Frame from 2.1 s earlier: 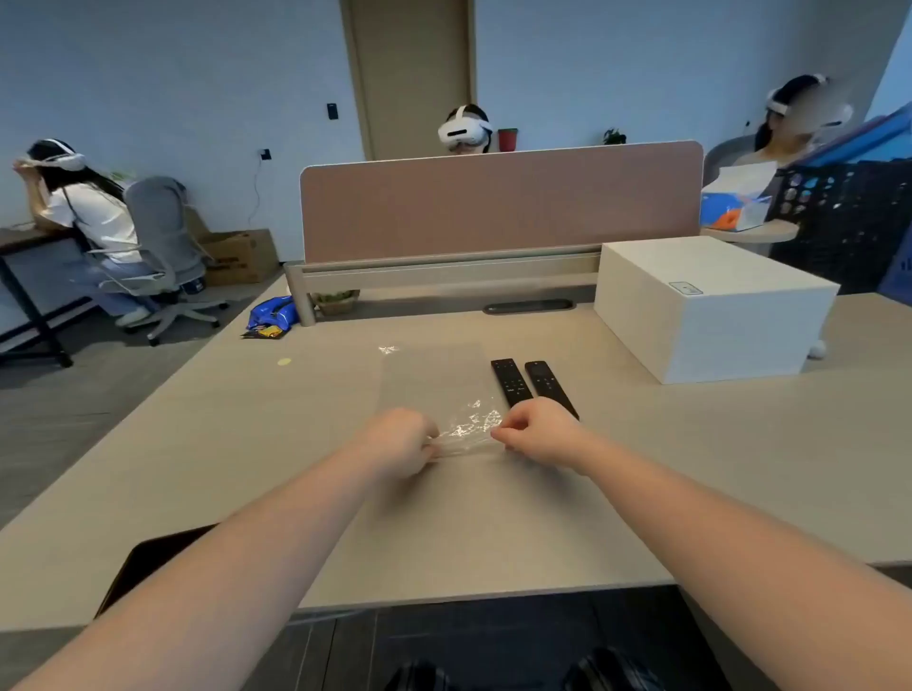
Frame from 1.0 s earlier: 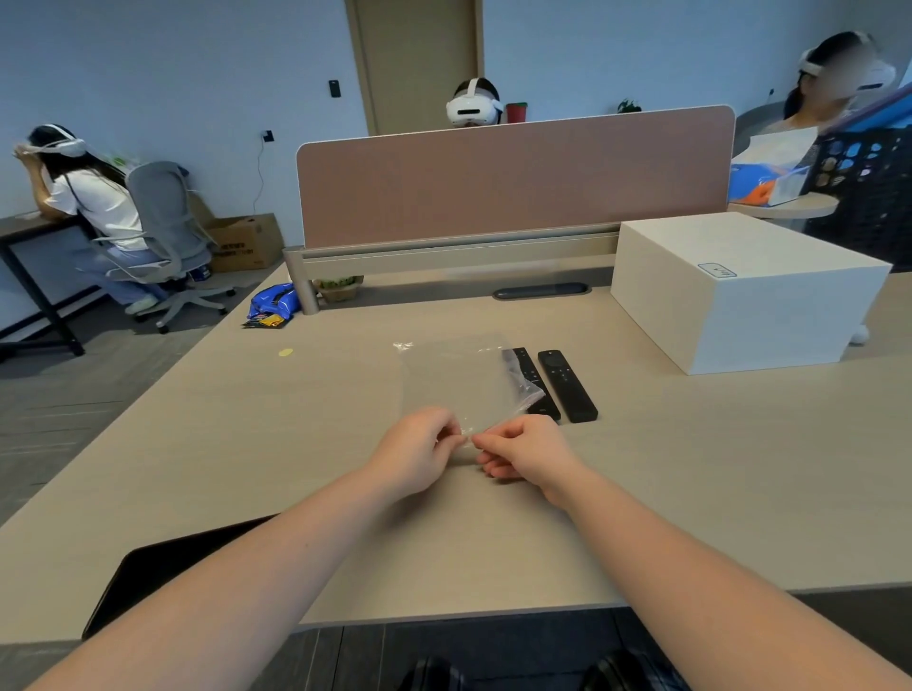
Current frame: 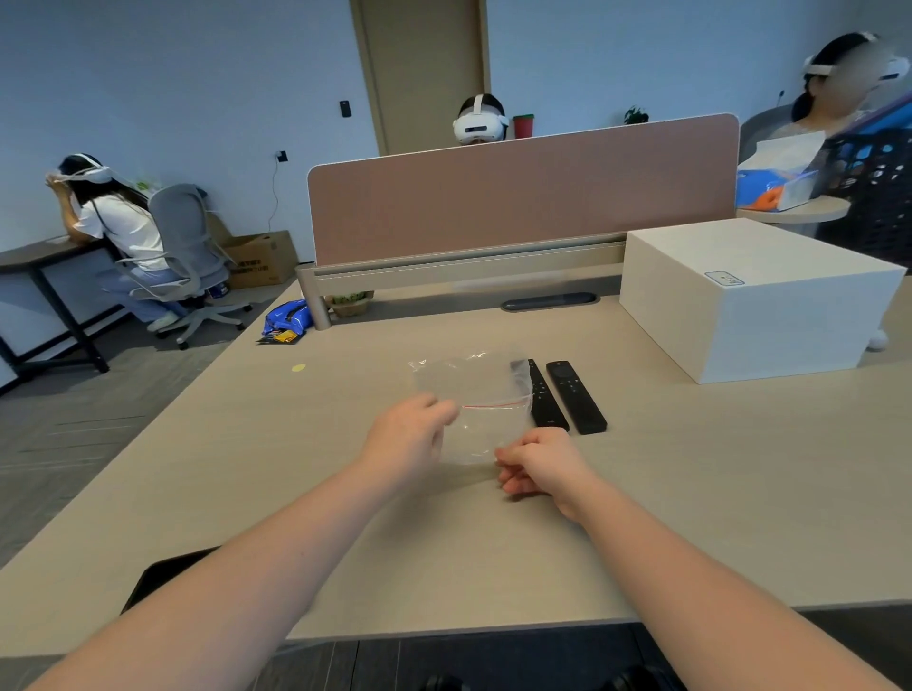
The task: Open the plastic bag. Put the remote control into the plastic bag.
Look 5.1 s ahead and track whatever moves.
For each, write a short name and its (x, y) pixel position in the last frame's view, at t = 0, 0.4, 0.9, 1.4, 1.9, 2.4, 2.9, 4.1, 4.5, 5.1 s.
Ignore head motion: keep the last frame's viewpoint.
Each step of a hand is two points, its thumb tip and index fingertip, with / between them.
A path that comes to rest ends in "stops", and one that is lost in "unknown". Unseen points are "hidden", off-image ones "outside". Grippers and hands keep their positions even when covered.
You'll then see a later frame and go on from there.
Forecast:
clear plastic zip bag: (475, 403) (459, 403) (467, 400) (464, 401) (466, 395) (447, 381) (448, 374) (449, 391) (453, 392) (454, 383)
black remote control with square ends: (542, 396) (542, 396) (542, 396) (521, 371) (556, 344) (509, 419) (446, 398) (422, 381) stops
black remote control with rounded ends: (576, 396) (576, 396) (576, 396) (576, 396) (576, 396) (576, 396) (576, 396) (576, 396) (576, 391) (517, 423)
left hand: (430, 423)/(449, 421) (402, 407)/(411, 347) (415, 424)/(429, 409) (410, 438)/(424, 429) (425, 424)/(430, 420) (421, 417)/(427, 380) (430, 428)/(449, 396) (418, 420)/(438, 385) (425, 423)/(445, 388) (431, 421)/(446, 365)
right hand: (497, 454)/(501, 463) (501, 450)/(503, 463) (533, 432)/(552, 427) (549, 405)/(549, 403) (578, 361)/(584, 354) (552, 434)/(552, 413) (464, 421)/(482, 426) (542, 406)/(534, 396) (593, 413)/(604, 396) (547, 442)/(542, 423)

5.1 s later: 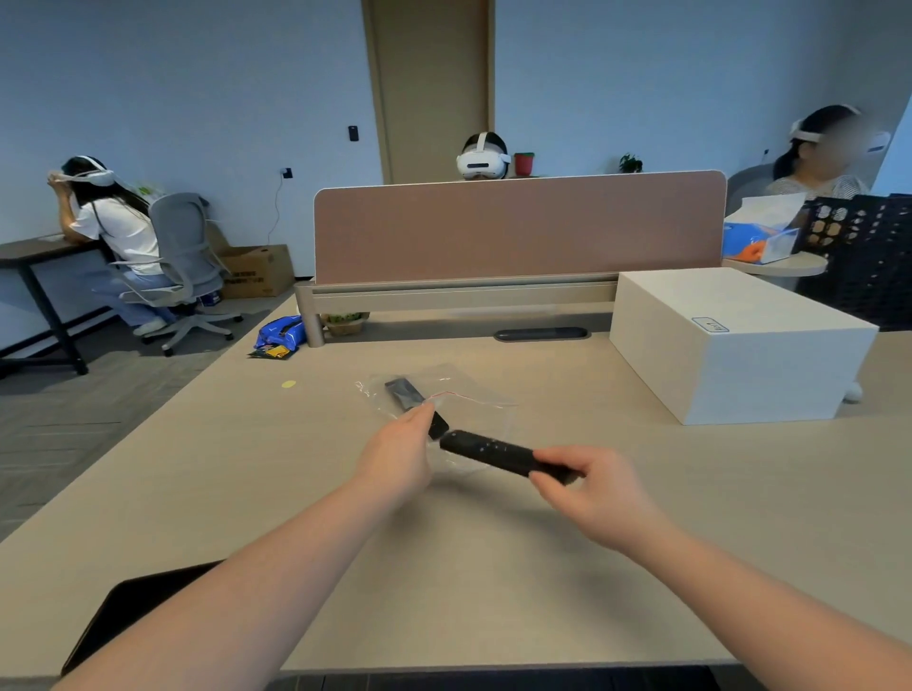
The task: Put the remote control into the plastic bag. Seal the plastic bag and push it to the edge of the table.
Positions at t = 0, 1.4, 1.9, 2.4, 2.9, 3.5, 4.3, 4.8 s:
black remote control with rounded ends: (506, 456) (444, 406) stops
left hand: (419, 447)/(439, 392) (416, 443)/(439, 395) (414, 482)/(415, 494) (383, 502)/(390, 496) (391, 503)/(390, 481) (393, 469)/(381, 483) (385, 500)/(390, 485) (376, 477)/(389, 481)
right hand: (535, 476)/(530, 456) (477, 443)/(471, 433) (557, 452)/(516, 407) (524, 471)/(537, 460) (432, 472)/(448, 481) (420, 455)/(430, 470) (403, 459)/(417, 473) (397, 473)/(403, 471)

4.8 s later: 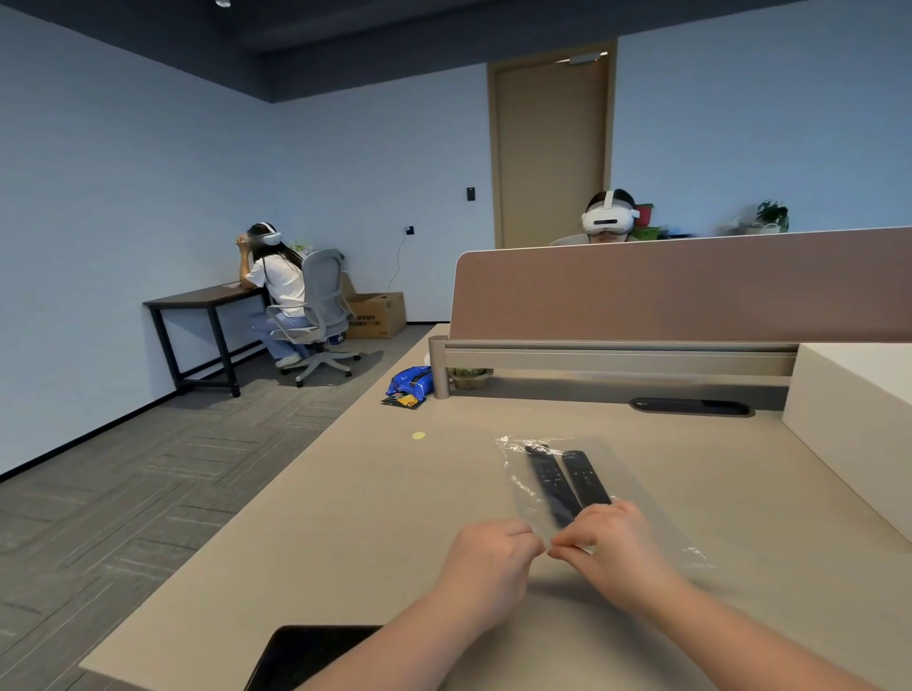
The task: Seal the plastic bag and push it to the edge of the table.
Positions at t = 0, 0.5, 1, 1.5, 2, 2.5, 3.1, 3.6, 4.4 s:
clear plastic zip bag: (584, 496) (584, 498) (579, 495) (581, 503) (585, 511) (588, 524) (599, 521) (721, 501) (753, 472)
black remote control with square ends: (553, 484) (553, 484) (553, 484) (553, 484) (553, 484) (553, 484) (567, 487) (695, 471) (735, 446)
black remote control with rounded ends: (587, 483) (587, 483) (587, 483) (587, 483) (587, 483) (587, 483) (604, 491) (732, 479) (771, 454)
left hand: (525, 563)/(537, 568) (528, 586)/(538, 577) (538, 563)/(532, 574) (522, 576)/(520, 577) (517, 579)/(513, 581) (526, 512)/(508, 495) (573, 527)/(549, 504) (693, 505)/(672, 493) (725, 476)/(695, 470)
right hand: (548, 561)/(554, 560) (556, 544)/(566, 560) (582, 545)/(597, 560) (663, 546)/(675, 571) (732, 620)/(717, 601) (712, 527)/(680, 498) (661, 522)/(650, 484) (818, 518)/(783, 476) (843, 489)/(830, 473)

